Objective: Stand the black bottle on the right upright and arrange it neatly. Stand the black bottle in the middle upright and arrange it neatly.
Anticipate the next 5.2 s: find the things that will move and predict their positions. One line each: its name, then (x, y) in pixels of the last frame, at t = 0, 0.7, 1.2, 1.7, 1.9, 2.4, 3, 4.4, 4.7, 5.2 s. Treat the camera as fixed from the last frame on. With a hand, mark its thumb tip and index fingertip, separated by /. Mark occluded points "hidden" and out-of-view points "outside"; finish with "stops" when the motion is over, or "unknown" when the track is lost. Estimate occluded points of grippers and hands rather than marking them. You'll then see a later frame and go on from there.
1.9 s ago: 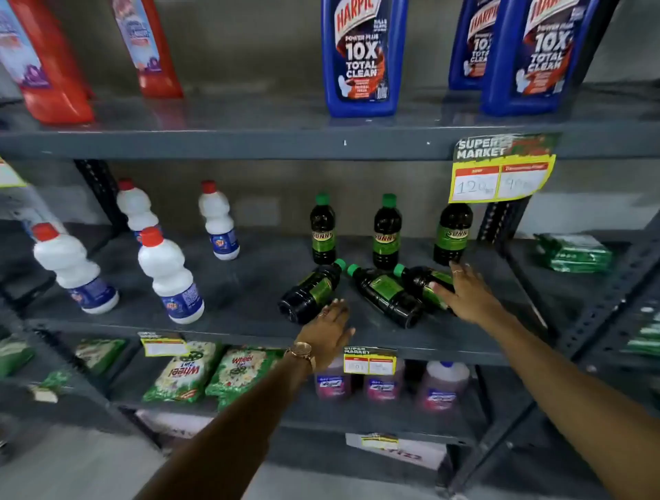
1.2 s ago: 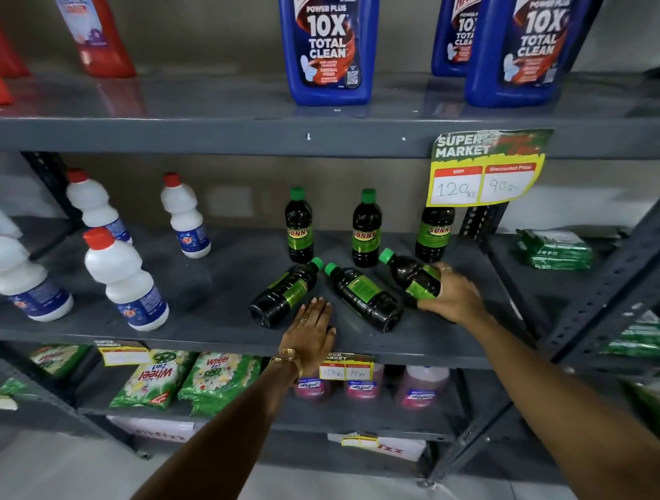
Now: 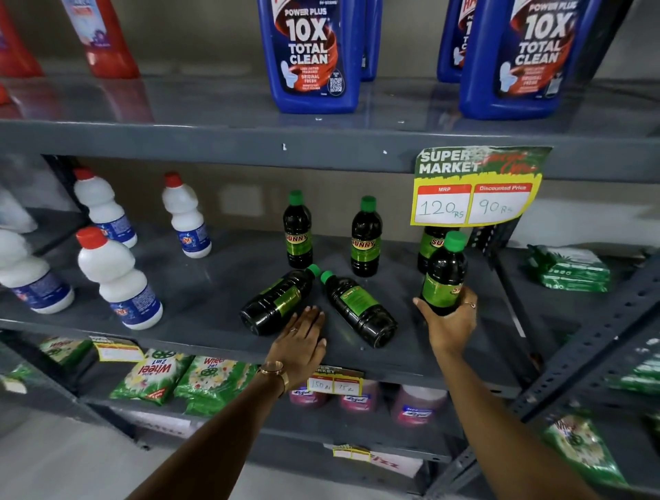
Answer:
black bottle with green cap: (444, 275) (441, 275) (452, 306) (459, 330) stops
black bottle with green cap: (360, 308) (360, 308) (360, 308) (360, 308) (360, 308) (360, 308) (350, 294) (362, 273) (359, 269) (361, 314)
left hand: (323, 336)/(320, 306) (323, 336)/(321, 306) (323, 337)/(321, 308) (323, 339)/(320, 310) (323, 340)/(320, 310) (320, 338)/(314, 301) (233, 308)/(240, 288) stops
right hand: (416, 300)/(452, 289) (406, 303)/(451, 294) (421, 337)/(457, 321) (422, 356)/(467, 344) (422, 356)/(469, 344) (384, 379)/(444, 364) (334, 313)/(363, 294) (335, 302)/(369, 282) (331, 298)/(369, 281) (329, 339)/(365, 328)

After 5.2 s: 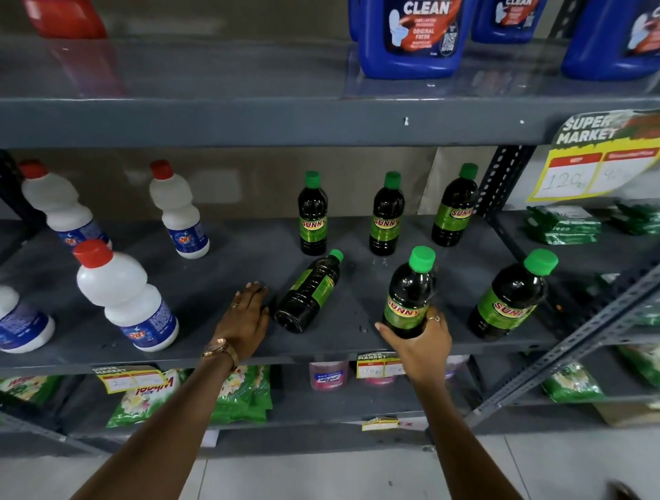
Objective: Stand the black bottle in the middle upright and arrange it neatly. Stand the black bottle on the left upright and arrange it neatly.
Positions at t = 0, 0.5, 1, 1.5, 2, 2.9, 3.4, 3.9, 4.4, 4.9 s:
black bottle with green cap: (308, 293) (308, 293) (308, 293) (309, 293) (323, 254) (312, 253) (314, 254) (318, 301) stops
left hand: (263, 307)/(261, 284) (264, 307)/(263, 283) (261, 309)/(261, 285) (260, 309)/(257, 285) (261, 307)/(258, 283) (261, 307)/(258, 281) (261, 307)/(259, 282) (261, 309)/(258, 284) (298, 352)/(285, 303) (324, 351)/(297, 313)
right hand: (378, 325)/(409, 308) (378, 329)/(416, 312) (295, 321)/(312, 314) (300, 279)/(319, 291) (296, 270)/(331, 249) (287, 285)/(320, 256) (293, 293)/(314, 264) (292, 341)/(318, 314) (356, 366)/(398, 345) (386, 349)/(413, 319)

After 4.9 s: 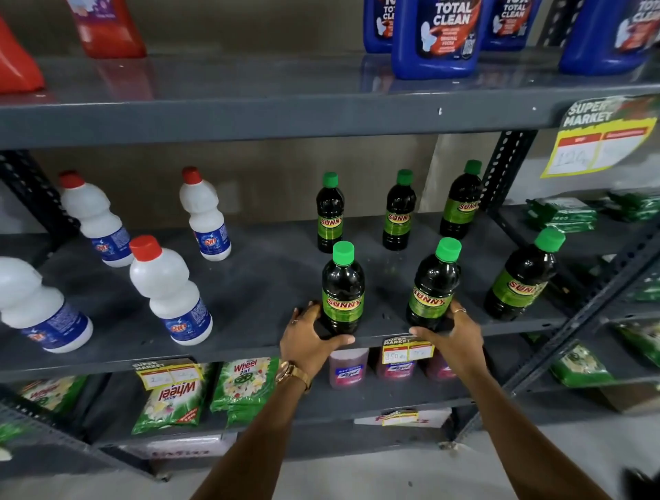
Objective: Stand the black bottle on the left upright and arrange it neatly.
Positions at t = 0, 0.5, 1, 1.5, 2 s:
black bottle with green cap: (434, 287) (428, 286) (427, 285) (421, 285) (429, 285)
left hand: (354, 336)/(324, 304) (355, 337)/(323, 307) (395, 360)/(340, 334) (436, 329)/(405, 301) (446, 328)/(414, 311)
right hand: (410, 332)/(433, 304) (411, 332)/(426, 305) (450, 336)/(453, 308) (496, 322)/(512, 301) (496, 323)/(506, 299)

